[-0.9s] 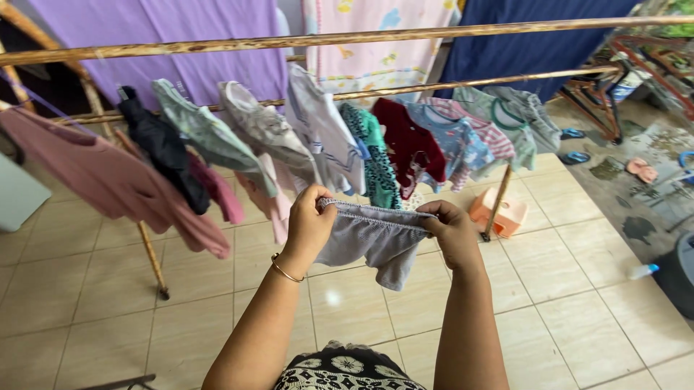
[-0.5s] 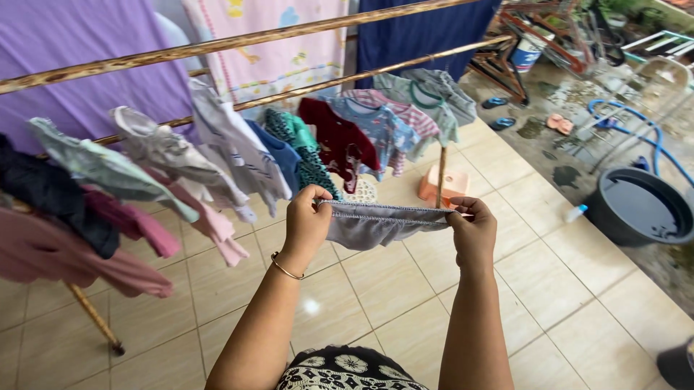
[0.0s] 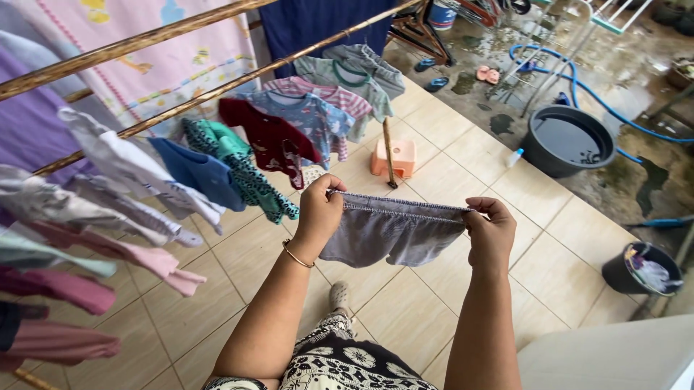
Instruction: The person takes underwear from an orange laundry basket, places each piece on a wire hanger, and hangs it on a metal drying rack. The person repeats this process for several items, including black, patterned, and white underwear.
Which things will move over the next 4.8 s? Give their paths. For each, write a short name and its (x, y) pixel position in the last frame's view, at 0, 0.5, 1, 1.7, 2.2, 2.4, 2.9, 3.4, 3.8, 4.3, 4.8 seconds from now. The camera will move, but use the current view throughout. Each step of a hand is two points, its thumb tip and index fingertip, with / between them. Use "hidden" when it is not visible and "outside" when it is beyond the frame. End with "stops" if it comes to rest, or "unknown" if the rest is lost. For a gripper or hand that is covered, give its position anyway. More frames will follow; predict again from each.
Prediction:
light gray underwear shorts: (393, 230) (421, 160) (416, 107) (410, 68) (415, 31) (406, 33) (413, 35) (406, 43) (398, 62) (408, 65) (404, 67)
thin wire hanger: hidden hidden hidden hidden hidden hidden outside outside (449, 16) (444, 27) (422, 53)
left hand: (334, 194)/(345, 191) (372, 131)/(383, 128) (386, 86)/(386, 81) (387, 48)/(385, 44) (401, 15)/(400, 14) (399, 15)/(398, 14) (398, 16)/(397, 15) (394, 22)/(393, 20) (384, 39)/(383, 37) (401, 43)/(401, 40) (385, 39)/(382, 40)
right hand: (465, 214)/(468, 200) (476, 154)/(479, 141) (455, 106)/(456, 96) (436, 66)/(437, 62) (466, 5)/outside outside outside outside (447, 23)/(448, 30) outside/(461, 4) (424, 36)/(426, 45)

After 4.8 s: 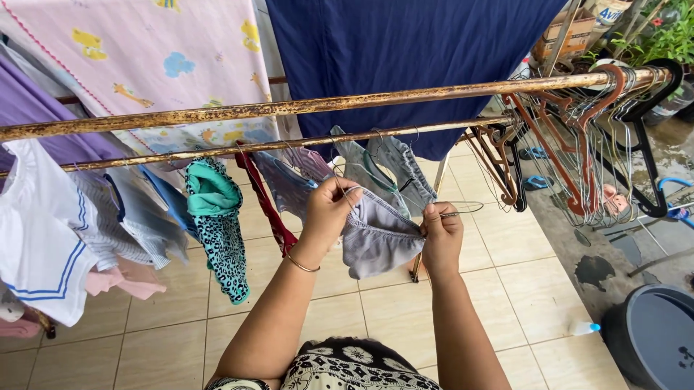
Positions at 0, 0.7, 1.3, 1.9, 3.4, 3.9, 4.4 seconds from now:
light gray underwear shorts: (377, 235) (373, 230) (382, 241) (368, 215) (205, 224) (70, 207) (76, 206)
thin wire hanger: (420, 223) (400, 217) (400, 223) (375, 192) (215, 193) (80, 167) (75, 167)
left hand: (362, 191)/(359, 188) (322, 190)/(327, 184) (361, 220)/(355, 202) (306, 194)/(306, 197) (168, 277)/(160, 273) (66, 321)/(61, 313) outside
right hand: (432, 203)/(430, 215) (427, 213)/(431, 224) (410, 212)/(417, 219) (448, 213)/(447, 204) (277, 198)/(274, 194) (147, 214)/(136, 197) (150, 220)/(135, 195)

